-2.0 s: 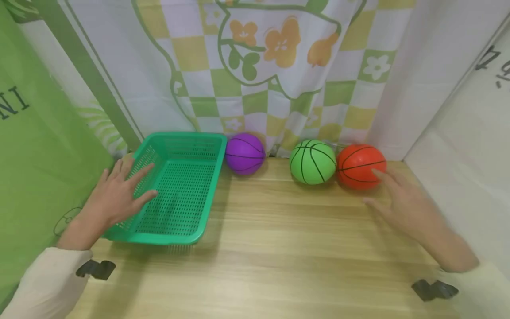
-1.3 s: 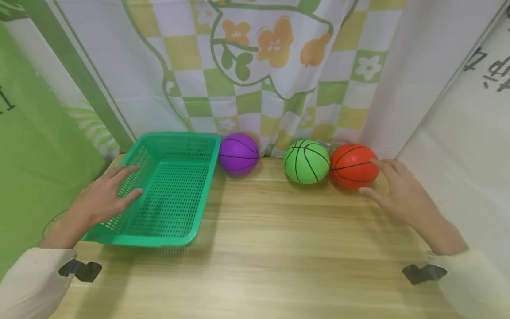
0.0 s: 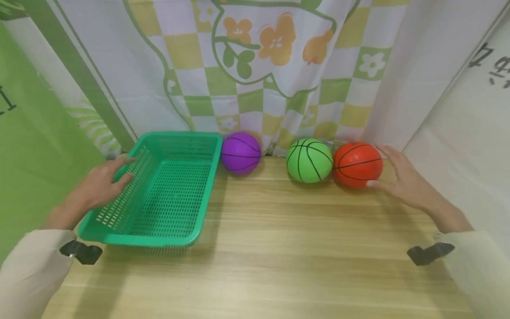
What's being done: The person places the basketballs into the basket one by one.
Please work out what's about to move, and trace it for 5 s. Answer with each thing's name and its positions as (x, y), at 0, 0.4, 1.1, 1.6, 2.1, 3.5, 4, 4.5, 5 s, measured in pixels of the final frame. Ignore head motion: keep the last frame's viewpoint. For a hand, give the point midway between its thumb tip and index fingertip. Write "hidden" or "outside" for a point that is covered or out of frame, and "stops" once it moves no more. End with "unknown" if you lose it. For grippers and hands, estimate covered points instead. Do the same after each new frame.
red-orange basketball: (358, 165) (358, 165) (358, 165) (358, 165) (358, 165) (358, 164) (365, 167) (369, 168) (376, 167)
left hand: (141, 167) (131, 162) (127, 166) (125, 171) stops
right hand: (373, 162) (377, 160) (376, 161) (379, 159) (382, 159) (367, 156) (375, 158) (378, 158) (387, 157)

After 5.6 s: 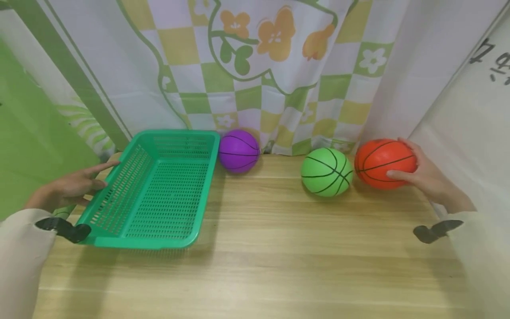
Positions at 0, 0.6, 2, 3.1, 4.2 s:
red-orange basketball: (386, 164) (389, 164) (373, 165) (337, 167) (284, 175)
right hand: (396, 153) (399, 154) (384, 155) (348, 156) (294, 163)

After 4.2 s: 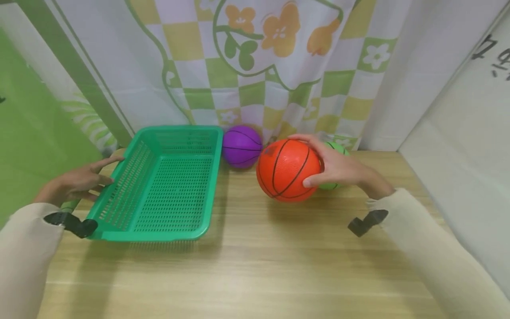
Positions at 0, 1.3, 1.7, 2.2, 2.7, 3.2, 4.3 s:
red-orange basketball: (289, 170) (252, 175) (237, 175) (219, 178) (199, 181) (183, 187) (172, 203)
right hand: (299, 158) (259, 163) (245, 163) (229, 165) (210, 170) (191, 178) (173, 206)

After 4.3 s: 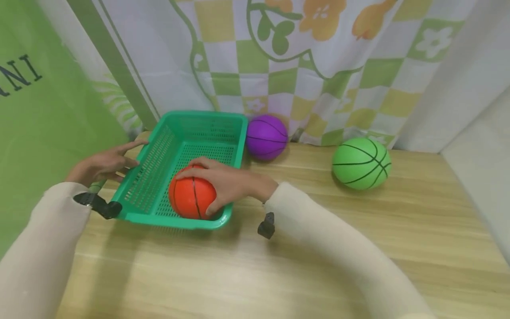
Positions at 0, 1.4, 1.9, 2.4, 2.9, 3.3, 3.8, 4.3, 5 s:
right hand: (196, 196) (197, 189) (215, 183) (233, 176) (251, 171) (271, 166) (291, 164) (308, 156) (335, 154)

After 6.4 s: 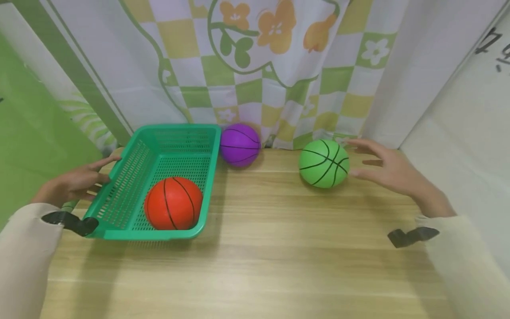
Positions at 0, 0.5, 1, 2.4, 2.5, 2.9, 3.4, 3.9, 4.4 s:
green basketball: (324, 164) (324, 164) (324, 164) (324, 164) (325, 163) (322, 162) (319, 161) (319, 163) (315, 167)
right hand: (350, 157) (359, 160) (362, 163) (347, 160) (346, 159) (340, 159) (332, 157) (334, 156) (328, 161)

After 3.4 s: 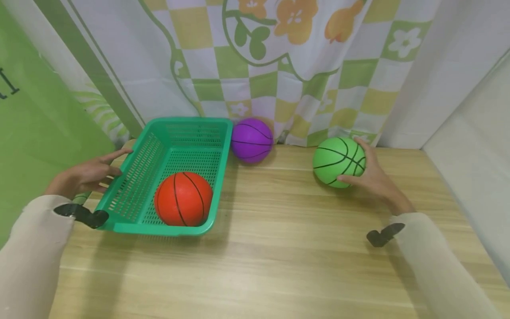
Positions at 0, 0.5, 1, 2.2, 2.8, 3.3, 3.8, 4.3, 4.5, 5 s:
green basketball: (339, 162) (340, 164) (334, 168) (315, 166) (304, 155) (296, 149) (287, 146) (273, 141) (265, 139) (250, 138)
right hand: (349, 157) (352, 156) (345, 160) (325, 156) (314, 145) (306, 140) (297, 136) (283, 131) (276, 129) (260, 131)

